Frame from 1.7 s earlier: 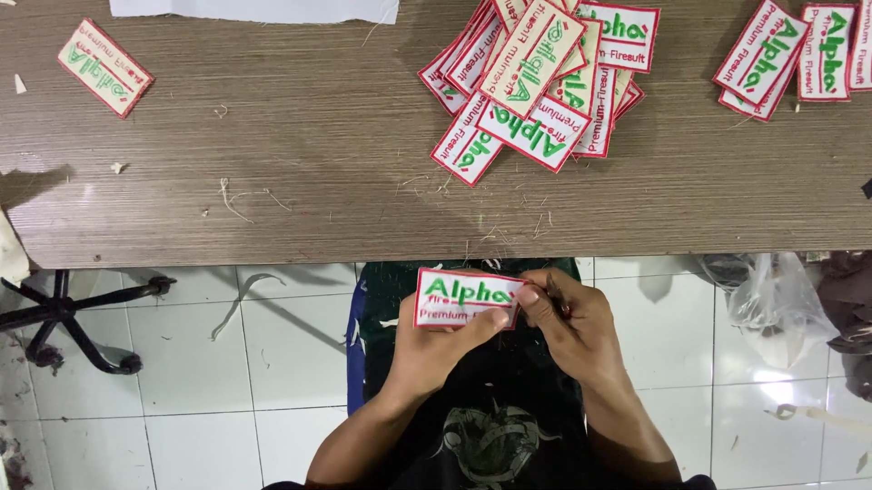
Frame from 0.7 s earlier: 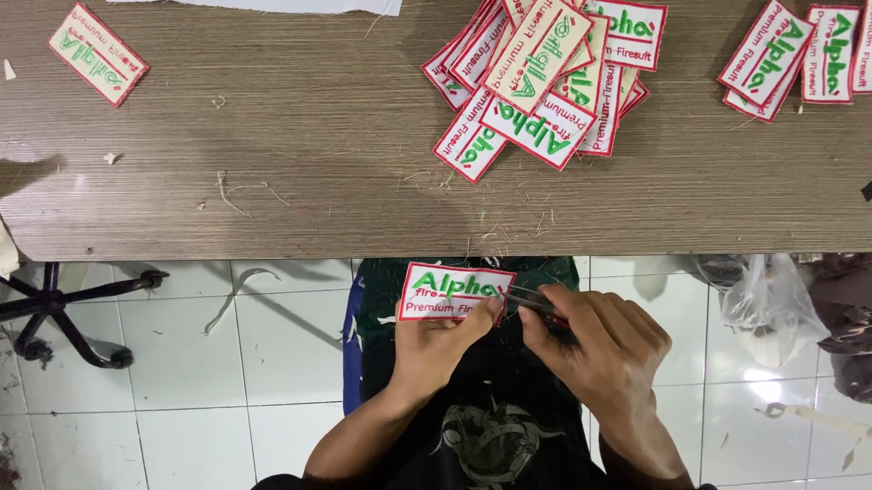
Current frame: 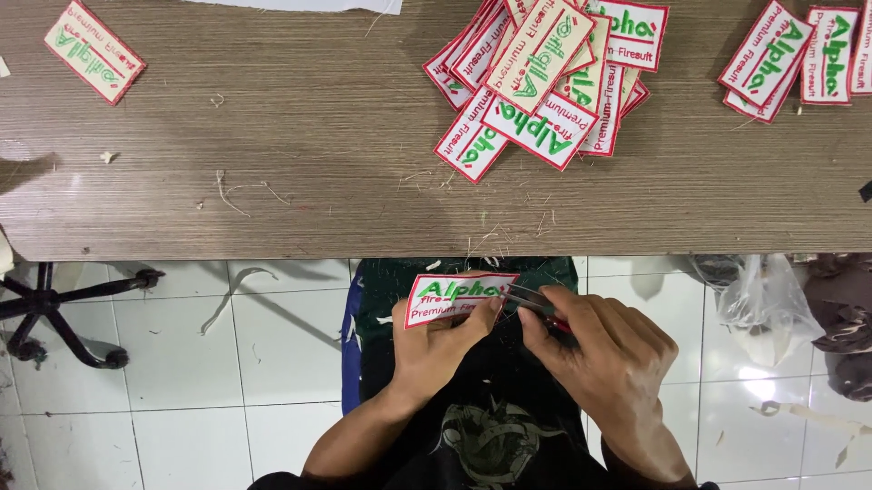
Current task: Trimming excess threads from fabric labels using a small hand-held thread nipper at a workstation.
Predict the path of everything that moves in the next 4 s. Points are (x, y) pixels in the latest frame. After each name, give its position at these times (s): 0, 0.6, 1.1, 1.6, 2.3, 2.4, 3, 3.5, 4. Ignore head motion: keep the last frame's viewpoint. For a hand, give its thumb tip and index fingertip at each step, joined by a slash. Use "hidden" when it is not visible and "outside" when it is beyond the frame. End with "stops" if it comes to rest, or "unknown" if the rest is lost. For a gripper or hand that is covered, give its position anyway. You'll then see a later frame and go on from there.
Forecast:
metal thread nipper with red handle: (542, 308) (542, 305) (544, 309) (540, 312) (537, 314) (536, 313) (535, 311) (535, 299) (524, 302)
left hand: (496, 298)/(500, 289) (490, 302)/(483, 281) (496, 306)/(487, 283) (505, 316)/(489, 310) (492, 321)/(478, 280) (494, 320)/(479, 278) (491, 319)/(473, 274) (471, 293)/(462, 322) (477, 303)/(470, 315)
right hand: (527, 300)/(548, 292) (522, 305)/(549, 286) (520, 307)/(552, 293) (519, 309)/(539, 288) (520, 313)/(538, 299) (520, 314)/(538, 298) (518, 311)/(536, 298) (518, 303)/(548, 291) (505, 308)/(534, 292)

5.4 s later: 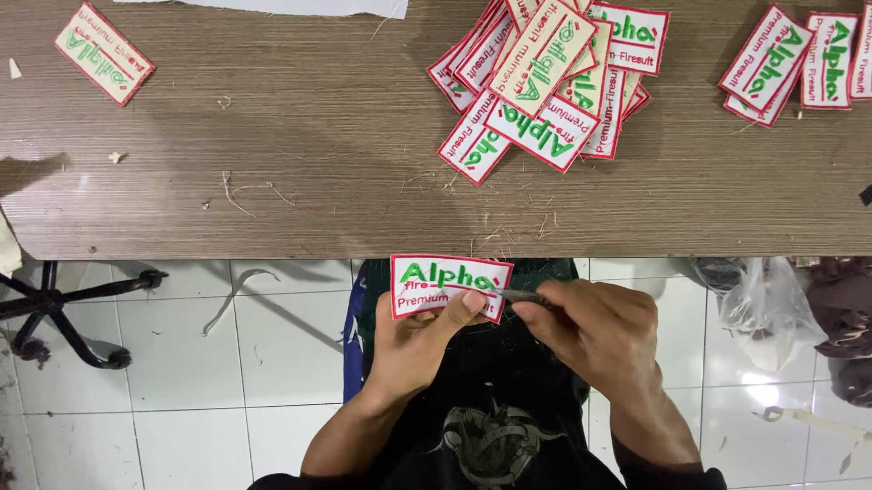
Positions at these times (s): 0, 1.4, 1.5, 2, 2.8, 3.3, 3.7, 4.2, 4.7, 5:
white Alpha fabric label with red border: (450, 287) (454, 286) (454, 286) (462, 293) (486, 280) (485, 301) (488, 302) (484, 303) (497, 314) (486, 300)
metal thread nipper with red handle: (531, 298) (534, 303) (537, 306) (554, 286) (556, 289) (526, 287) (525, 297) (524, 300) (550, 302) (553, 297)
left hand: (477, 296)/(472, 303) (472, 284)/(479, 288) (473, 284)/(480, 287) (516, 307)/(497, 290) (462, 278)/(468, 278) (474, 289)/(488, 284) (474, 287)/(487, 292) (470, 288)/(486, 289) (486, 300)/(492, 300) (477, 297)/(479, 272)
right hand: (525, 303)/(540, 292) (520, 307)/(541, 299) (527, 307)/(546, 300) (525, 297)/(527, 286) (545, 299)/(567, 279) (515, 300)/(540, 281) (515, 310)/(539, 295) (515, 313)/(538, 297) (505, 291)/(515, 280) (516, 280)/(519, 290)

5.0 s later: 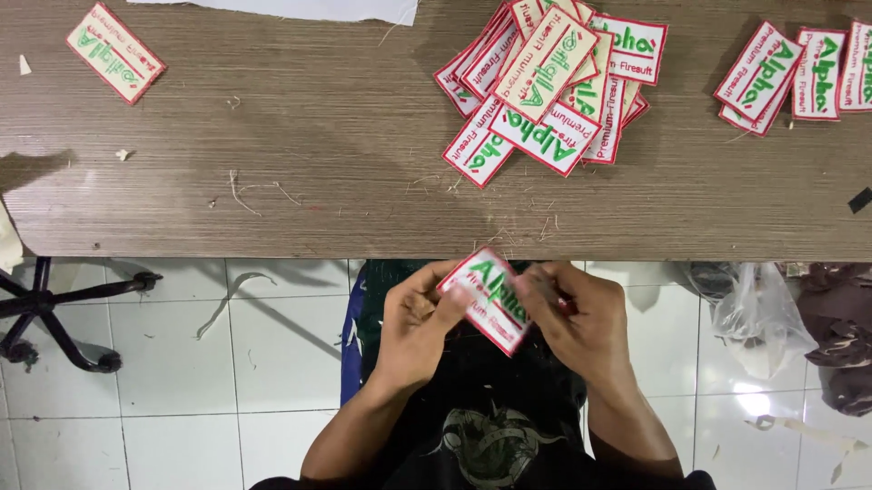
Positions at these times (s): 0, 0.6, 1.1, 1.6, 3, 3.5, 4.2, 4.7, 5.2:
white Alpha fabric label with red border: (490, 301) (486, 300) (486, 307) (488, 318) (484, 322) (488, 330) (487, 329) (490, 339) (487, 337)
metal thread nipper with red handle: (556, 298) (546, 289) (556, 296) (557, 302) (539, 317) (545, 315) (551, 307) (545, 301) (546, 302)
left hand: (481, 297)/(483, 273) (479, 298)/(484, 283) (478, 297)/(485, 285) (484, 308)/(489, 297) (485, 307)/(489, 303) (491, 316)/(493, 314) (488, 323)/(489, 304) (493, 321)/(504, 306) (490, 318)/(501, 298)
right hand: (519, 281)/(522, 291) (528, 290)/(551, 271) (546, 299)/(560, 286) (537, 307)/(554, 290) (524, 320)/(547, 313) (529, 318)/(555, 303) (539, 317)/(555, 299) (527, 297)/(549, 284) (528, 303)/(557, 288)

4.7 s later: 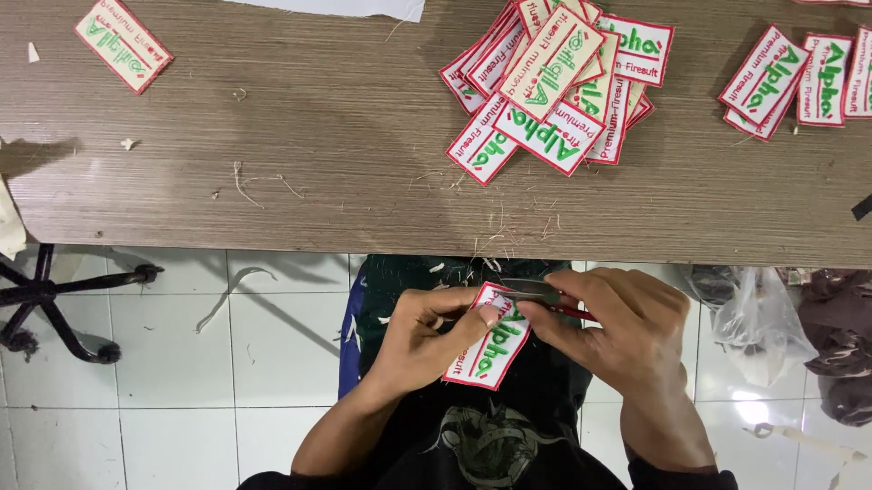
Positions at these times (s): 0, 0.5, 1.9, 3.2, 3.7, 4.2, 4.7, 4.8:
white Alpha fabric label with red border: (490, 335) (488, 332) (496, 329) (501, 321) (491, 306) (485, 305) (498, 311) (502, 302)
metal thread nipper with red handle: (548, 298) (548, 299) (524, 343) (582, 382) (515, 308) (598, 256) (545, 283) (549, 284)
left hand: (494, 316)/(506, 302) (492, 313)/(503, 293) (495, 305)/(509, 293) (496, 303)/(507, 286) (491, 280)/(497, 265) (481, 281)/(488, 275) (478, 282)/(495, 273) (490, 286)/(501, 271)
right hand: (529, 294)/(552, 281) (531, 299)/(560, 286) (547, 318)/(515, 314) (550, 363)/(567, 347) (507, 297)/(504, 278) (564, 258)/(575, 241) (524, 285)/(536, 263) (525, 278)/(532, 272)

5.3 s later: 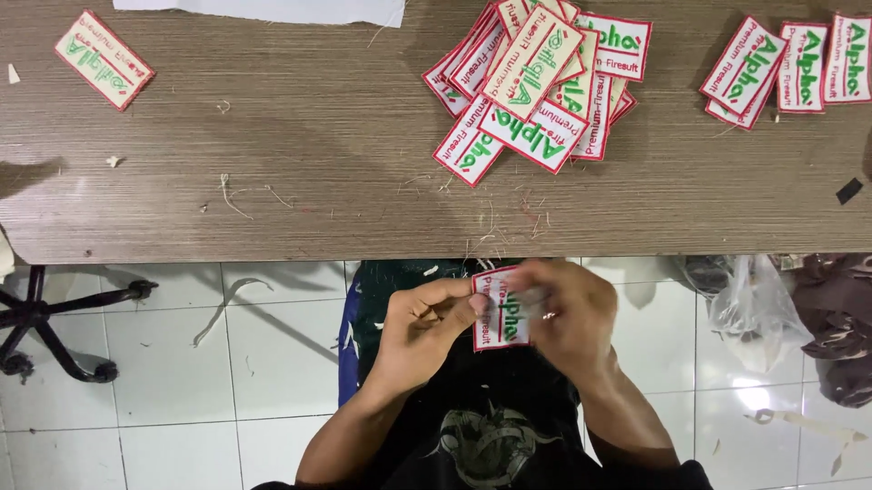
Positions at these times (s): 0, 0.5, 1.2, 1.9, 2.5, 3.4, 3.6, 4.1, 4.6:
white Alpha fabric label with red border: (501, 308) (489, 297) (501, 296) (502, 291) (503, 310) (515, 281) (505, 289) (500, 284) (493, 277)
metal thread nipper with red handle: (537, 305) (549, 306) (523, 305) (512, 305) (558, 302) (538, 305) (527, 308) stops
left hand: (485, 301)/(491, 289) (470, 295)/(471, 276) (475, 303)/(483, 284) (476, 303)/(484, 289) (466, 296)/(474, 286) (507, 323)/(519, 295) (490, 308)/(501, 297) (486, 308)/(494, 294) (478, 310)/(491, 289)
right hand: (530, 283)/(514, 272) (530, 319)/(560, 298) (511, 315)/(545, 298) (498, 314)/(525, 303) (516, 312)/(543, 285) (520, 310)/(559, 300) (513, 317)/(547, 304) (514, 320)/(552, 308) (516, 324)/(538, 308)

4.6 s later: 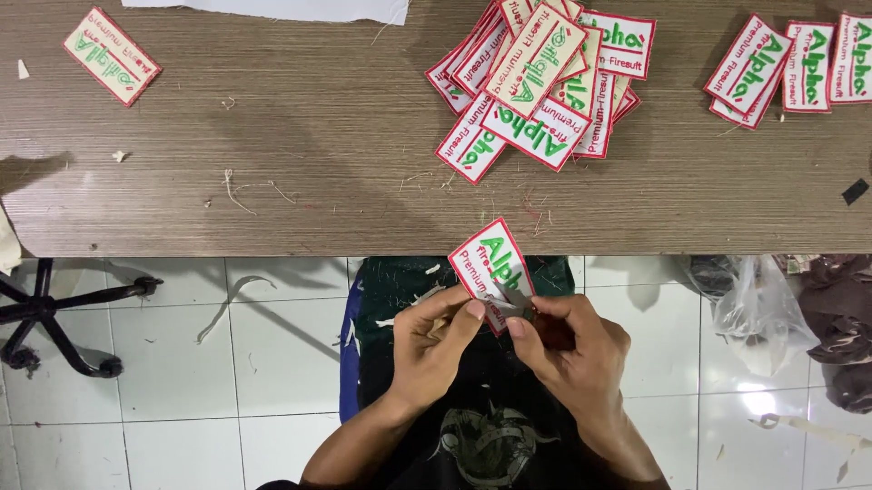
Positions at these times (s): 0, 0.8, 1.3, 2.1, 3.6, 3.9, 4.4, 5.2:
white Alpha fabric label with red border: (493, 274) (505, 284) (517, 284) (502, 266) (513, 276) (511, 282) (511, 285) (523, 300)
metal thread nipper with red handle: (526, 309) (522, 327) (512, 338) (529, 298) (526, 313) (536, 309) (576, 310) (565, 309)
left hand: (477, 307)/(490, 286) (484, 319)/(496, 291) (494, 318)/(499, 298) (477, 292)/(482, 278) (488, 308)/(491, 292) (484, 303)/(492, 286) (487, 303)/(491, 284) (384, 256)/(410, 249)
right hand: (515, 321)/(538, 306) (517, 307)/(508, 282) (525, 298)/(497, 287) (518, 307)/(539, 293) (511, 327)/(532, 308) (523, 316)/(537, 305) (527, 317)/(550, 296) (521, 307)/(526, 332)

